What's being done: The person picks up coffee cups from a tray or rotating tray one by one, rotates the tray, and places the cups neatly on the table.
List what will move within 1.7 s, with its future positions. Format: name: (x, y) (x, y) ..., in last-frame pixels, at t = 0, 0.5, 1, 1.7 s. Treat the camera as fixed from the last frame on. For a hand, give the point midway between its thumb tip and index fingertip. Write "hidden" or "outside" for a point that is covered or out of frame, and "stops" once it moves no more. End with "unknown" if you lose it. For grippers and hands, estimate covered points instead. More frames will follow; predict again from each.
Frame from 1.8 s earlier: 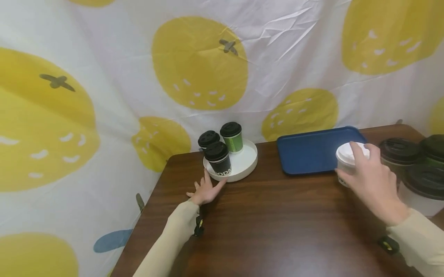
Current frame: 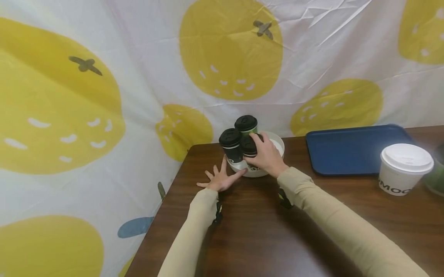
black coffee cup with black lid: (253, 152) (262, 146) (269, 149) (281, 156)
right hand: (243, 145) (250, 140) (257, 142) (268, 147)

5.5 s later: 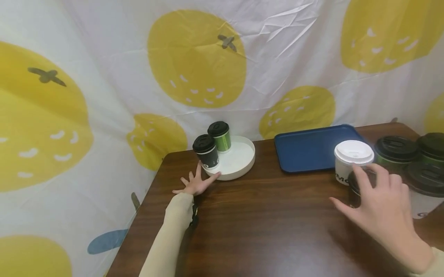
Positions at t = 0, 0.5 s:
right hand: (330, 178) (240, 161)

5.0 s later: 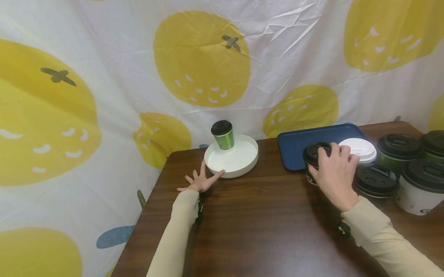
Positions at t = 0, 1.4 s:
right hand: (304, 156) (217, 133)

